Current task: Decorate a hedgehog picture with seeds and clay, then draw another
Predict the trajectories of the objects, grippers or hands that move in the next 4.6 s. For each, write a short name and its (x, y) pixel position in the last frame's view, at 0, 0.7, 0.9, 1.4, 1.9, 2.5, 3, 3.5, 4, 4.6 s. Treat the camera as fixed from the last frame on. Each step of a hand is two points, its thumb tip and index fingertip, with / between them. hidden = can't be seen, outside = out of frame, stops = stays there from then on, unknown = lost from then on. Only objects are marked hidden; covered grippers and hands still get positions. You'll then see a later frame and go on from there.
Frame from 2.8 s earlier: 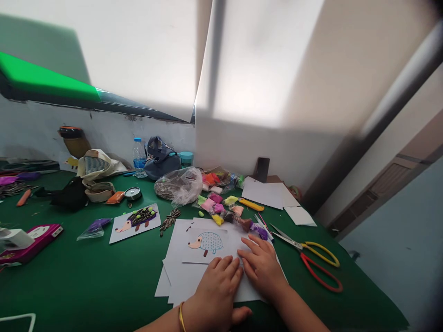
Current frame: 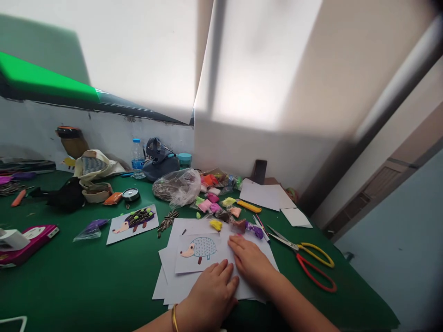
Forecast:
blue dotted hedgehog picture card: (200, 250) (200, 250) (200, 250) (200, 250) (213, 246) stops
left hand: (238, 302)/(239, 280) (235, 304)/(237, 282) (235, 302)/(237, 284) (234, 302)/(236, 287) (240, 310)/(242, 288) (238, 311)/(237, 277) stops
right hand: (240, 254)/(230, 241) (221, 231)/(221, 233) (221, 231)/(221, 232) (223, 229)/(224, 232) (239, 240)/(236, 243) (238, 249)/(234, 250) (250, 260)/(236, 254) (248, 263)/(235, 256) (249, 262)/(236, 252) (239, 249)/(236, 251)

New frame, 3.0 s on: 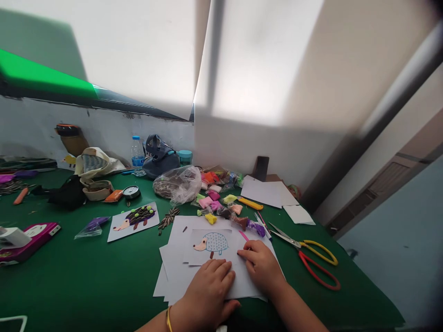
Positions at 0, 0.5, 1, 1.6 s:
right hand: (250, 258)/(236, 252) (249, 260)/(235, 253) (249, 260)/(236, 249) (240, 246)/(236, 248)

